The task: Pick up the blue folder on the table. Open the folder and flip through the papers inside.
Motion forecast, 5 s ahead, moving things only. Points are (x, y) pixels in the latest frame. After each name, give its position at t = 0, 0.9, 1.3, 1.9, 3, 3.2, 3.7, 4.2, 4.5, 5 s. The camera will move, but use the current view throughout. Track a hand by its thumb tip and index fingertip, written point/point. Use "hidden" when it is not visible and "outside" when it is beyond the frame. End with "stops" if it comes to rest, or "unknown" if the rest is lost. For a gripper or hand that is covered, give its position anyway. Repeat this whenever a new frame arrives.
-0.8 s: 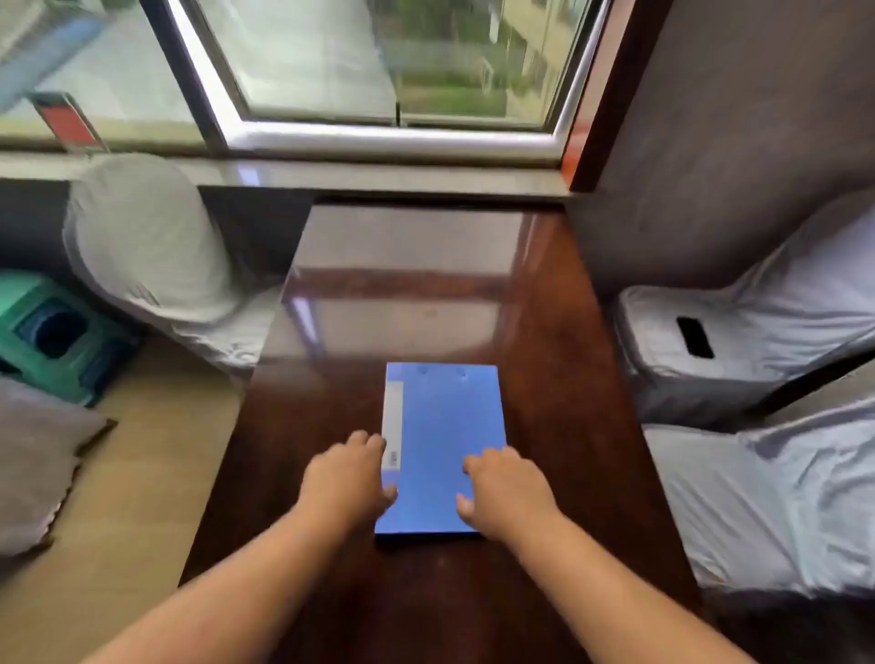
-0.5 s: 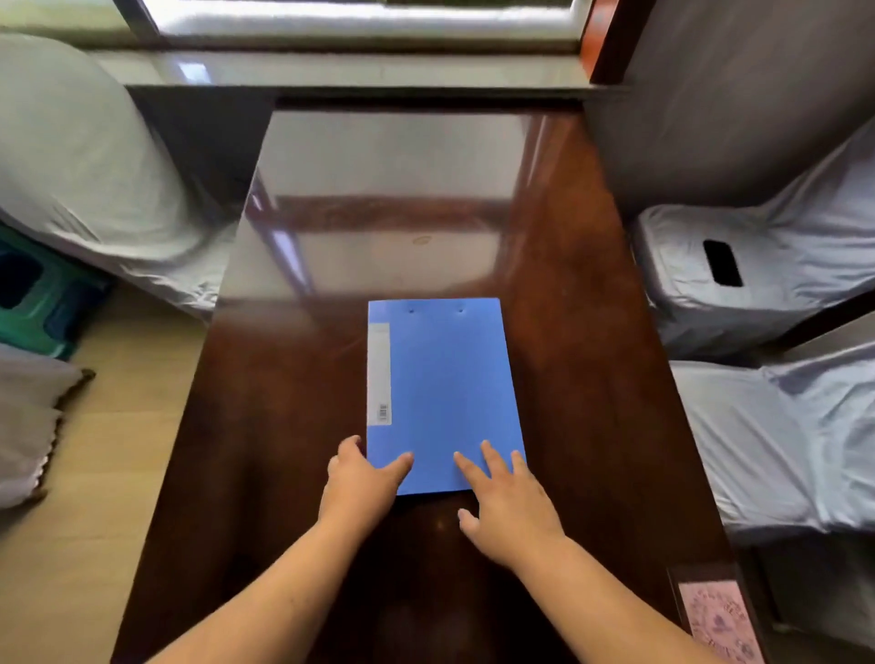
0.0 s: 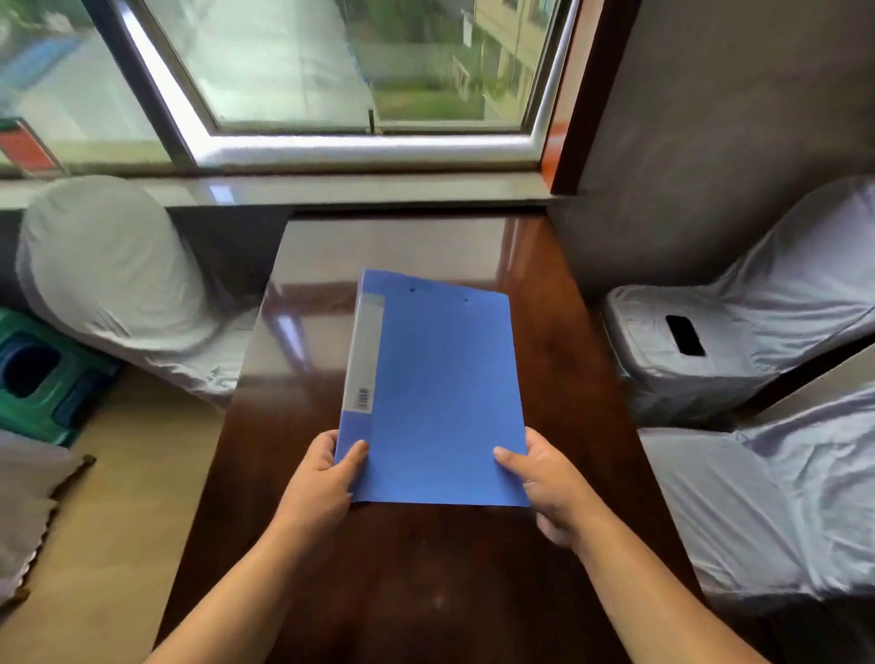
blue folder: (435, 392) (385, 267) (333, 254) (283, 252) (293, 234) (327, 248) (323, 221) (291, 210) (331, 201) (296, 197)
printed menu papers: hidden (469, 289) (493, 264) (431, 249) (359, 225) (367, 238) (335, 201) (324, 192) (365, 189) (350, 185)
left hand: (360, 447)/(360, 436) (245, 359)/(291, 400) (245, 361)/(303, 429) (464, 386)/(437, 367) (452, 367)/(434, 352) (314, 287)/(325, 310) (264, 318)/(235, 339) (403, 323)/(394, 343) (146, 280)/(202, 311) (201, 348)/(230, 359)
right hand: (496, 453)/(488, 439) (572, 368)/(544, 348) (591, 359)/(574, 346) (548, 374)/(504, 357) (569, 346)/(523, 323) (595, 343)/(556, 321) (599, 333)/(556, 308) (596, 329)/(534, 309) (621, 328)/(576, 299) (626, 313)/(572, 291)

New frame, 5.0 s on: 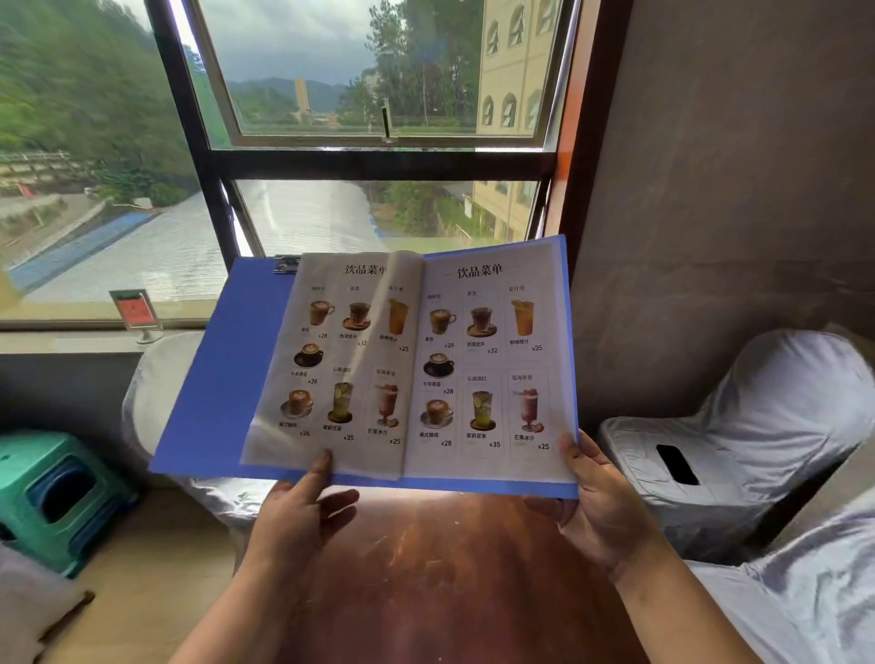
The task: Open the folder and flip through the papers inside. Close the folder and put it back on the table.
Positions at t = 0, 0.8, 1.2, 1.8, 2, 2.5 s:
blue folder: (380, 367) (447, 371) (450, 362) outside outside outside
left hand: (325, 451)/(327, 462) (372, 425)/(366, 424) (382, 427)/(373, 426) outside outside outside
right hand: (557, 431)/(534, 420) (549, 412)/(509, 408) (534, 426)/(525, 402) outside outside outside

